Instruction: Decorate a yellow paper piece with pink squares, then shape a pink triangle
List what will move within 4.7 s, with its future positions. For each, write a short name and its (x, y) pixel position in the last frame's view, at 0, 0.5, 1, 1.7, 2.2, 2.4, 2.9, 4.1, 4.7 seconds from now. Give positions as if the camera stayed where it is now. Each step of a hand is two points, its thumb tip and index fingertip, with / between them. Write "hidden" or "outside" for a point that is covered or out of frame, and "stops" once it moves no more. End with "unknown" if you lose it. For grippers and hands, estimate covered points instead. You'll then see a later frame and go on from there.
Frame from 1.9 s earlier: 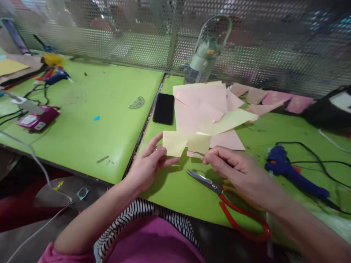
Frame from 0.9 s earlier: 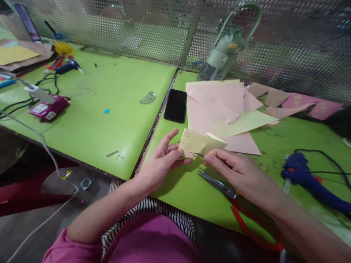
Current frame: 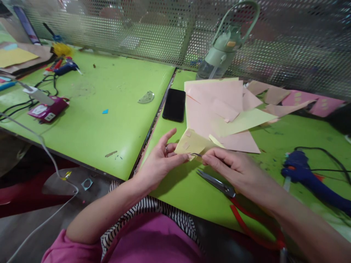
folded yellow paper piece: (195, 142) (197, 144) (197, 141) (190, 136) (202, 137) (201, 137) (199, 136) (197, 135) (195, 134)
metal tweezers: (199, 155) (216, 151) (193, 161) (215, 155) hidden hidden hidden hidden hidden
left hand: (191, 154)/(176, 128) (187, 152)/(171, 127) (185, 150)/(173, 127) (173, 141)/(172, 129) (183, 143)/(183, 143) (184, 144)/(182, 142) (183, 144)/(180, 141) (184, 143)/(180, 136) (184, 143)/(180, 135)
right hand: (201, 155)/(208, 168) (208, 157)/(216, 165) (193, 163)/(181, 151) (214, 157)/(216, 160) (197, 154)/(194, 150) (194, 153)/(192, 149) (195, 149)/(198, 150) (192, 148)/(195, 150) (192, 150)/(191, 150)

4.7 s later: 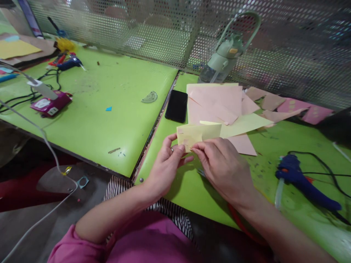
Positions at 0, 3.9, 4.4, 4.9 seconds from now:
folded yellow paper piece: (198, 134) (242, 156) (243, 157) (210, 137)
left hand: (187, 142)/(183, 134) (197, 149)/(190, 123) (199, 148)/(190, 121) (187, 139)/(180, 122)

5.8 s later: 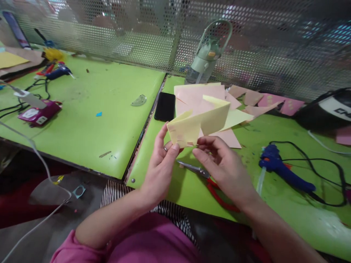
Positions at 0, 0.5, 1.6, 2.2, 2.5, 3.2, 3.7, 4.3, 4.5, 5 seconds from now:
folded yellow paper piece: (199, 126) (199, 127) (203, 130) (198, 131) (197, 137) (207, 142) (202, 139) (203, 138) (205, 140) (208, 149)
left hand: (179, 142)/(169, 123) (180, 145)/(171, 126) (183, 146)/(171, 125) (179, 142)/(171, 125) (176, 137)/(175, 126) (189, 139)/(191, 137) (193, 143)/(191, 136) (181, 136)/(181, 134) (183, 139)/(182, 133) (191, 139)/(186, 137)
right hand: (191, 148)/(196, 144) (189, 142)/(193, 141) (188, 145)/(186, 140) (193, 146)/(187, 146) (224, 138)/(222, 133) (221, 139)/(217, 142) (204, 141)/(202, 140) (220, 183)/(217, 172) (220, 186)/(215, 173) (226, 164)/(223, 162)

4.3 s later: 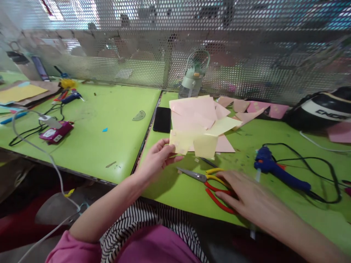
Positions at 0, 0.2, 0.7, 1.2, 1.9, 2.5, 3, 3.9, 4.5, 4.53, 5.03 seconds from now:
folded yellow paper piece: (192, 144) (194, 146) (196, 153) (183, 144) (180, 143) (179, 142) (176, 144) stops
left hand: (175, 144)/(174, 142) (177, 146)/(175, 141) (182, 145)/(178, 144) (181, 147)/(179, 146) (179, 145)/(178, 143) (165, 133)/(163, 134) (146, 138)/(146, 131) (179, 143)/(180, 152) (176, 133)/(177, 135) (177, 133)/(177, 135) (176, 133)/(174, 141)
right hand: (216, 186)/(213, 176) (217, 189)/(211, 177) (211, 164)/(212, 164) (186, 144)/(185, 145) (184, 142)/(186, 141) (194, 145)/(193, 141) (192, 128)/(189, 127) (205, 146)/(204, 147) (219, 153)/(221, 155) (221, 156)/(224, 158) (284, 174)/(282, 169)

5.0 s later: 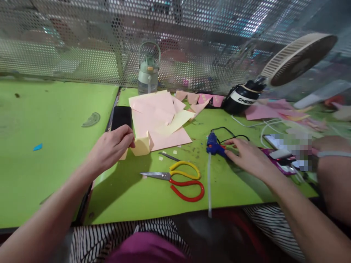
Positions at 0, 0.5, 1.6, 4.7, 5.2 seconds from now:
folded yellow paper piece: (136, 147) (136, 147) (137, 145) (143, 138) (144, 142)
blue hot glue gun: (217, 148) (218, 149) (218, 137) hidden (179, 144)
left hand: (132, 135)/(132, 143) (134, 135)/(133, 142) (139, 134)/(139, 137) (139, 123)/(143, 126) (144, 127)/(150, 129)
right hand: (225, 151)/(223, 147) (221, 155)/(219, 148) (210, 147)/(202, 143) unknown

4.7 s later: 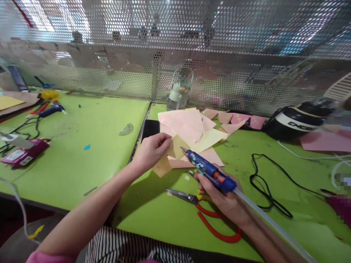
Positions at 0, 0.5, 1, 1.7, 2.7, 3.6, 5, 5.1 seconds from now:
folded yellow paper piece: (171, 155) (172, 159) (172, 160) (172, 160) (168, 153) (164, 151) (176, 164) (176, 164)
blue hot glue gun: hidden (212, 169) (211, 169) (211, 169) (245, 161) (254, 177) hidden hidden
tiny yellow paper square: (202, 174) (202, 174) (202, 174) (202, 174) (202, 174) (206, 168) (185, 149) (184, 150)
left hand: (169, 140)/(172, 144) (174, 145)/(179, 147) (174, 146)/(180, 148) (174, 147)/(180, 148) (168, 140)/(169, 143) (165, 140)/(167, 142) (176, 152)/(181, 153) (176, 151)/(182, 151)

